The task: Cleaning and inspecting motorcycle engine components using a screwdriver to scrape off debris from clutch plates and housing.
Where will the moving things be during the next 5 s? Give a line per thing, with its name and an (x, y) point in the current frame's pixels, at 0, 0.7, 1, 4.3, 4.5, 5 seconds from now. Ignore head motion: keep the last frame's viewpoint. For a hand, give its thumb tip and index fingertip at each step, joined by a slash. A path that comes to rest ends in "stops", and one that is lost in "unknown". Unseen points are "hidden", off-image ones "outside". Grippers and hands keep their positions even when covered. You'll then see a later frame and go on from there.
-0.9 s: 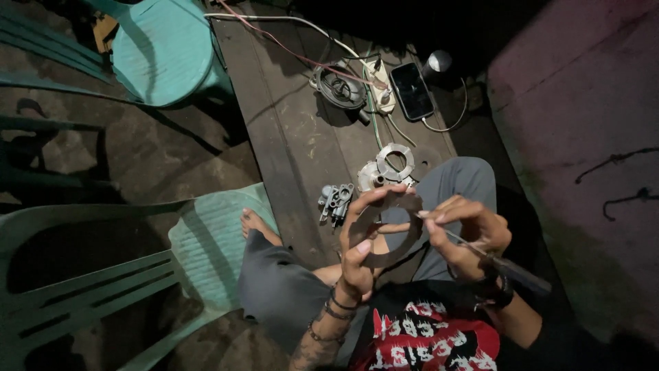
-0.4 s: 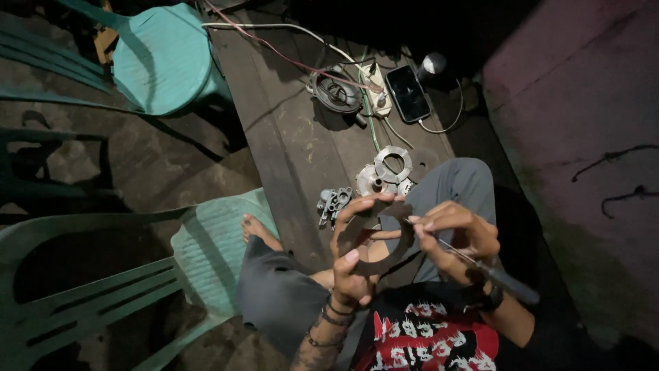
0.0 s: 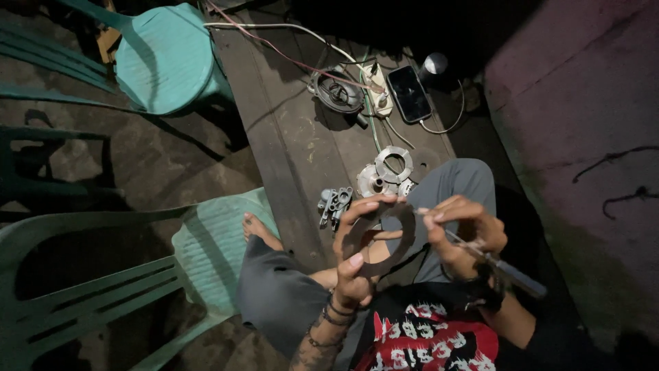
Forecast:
dark ring-shaped clutch plate: (380, 238) (385, 234) (386, 234) (433, 227) (426, 221) (389, 239)
screwdriver with dark handle: (486, 258) (480, 262) (483, 259) (497, 233) (497, 231) (484, 236)
right hand: (424, 228)/(437, 221) (421, 232)/(434, 226) (426, 230)/(439, 225) (465, 205)/(451, 202) (462, 198)/(445, 197) (485, 217)/(453, 158)

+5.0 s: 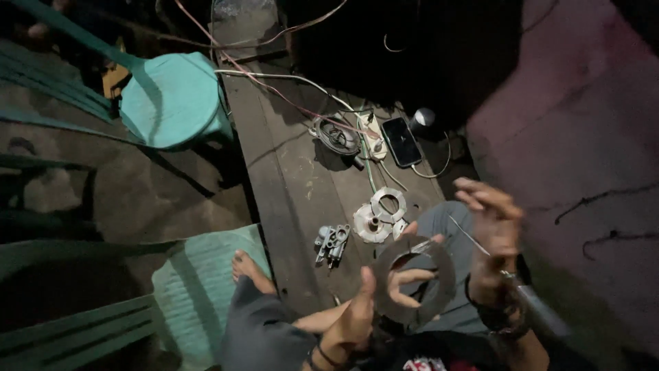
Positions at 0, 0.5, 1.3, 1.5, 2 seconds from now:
dark ring-shaped clutch plate: (414, 280) (395, 289) (408, 284) stops
screwdriver with dark handle: (510, 276) (482, 307) (496, 310) (496, 309) (493, 314)
left hand: (365, 268)/(412, 231) (342, 280)/(390, 237) (385, 306)/(418, 230) stops
right hand: (510, 257)/(472, 204) (432, 286)/(431, 274) (436, 282)/(427, 272) (437, 279)/(428, 273) (436, 286)/(426, 279)

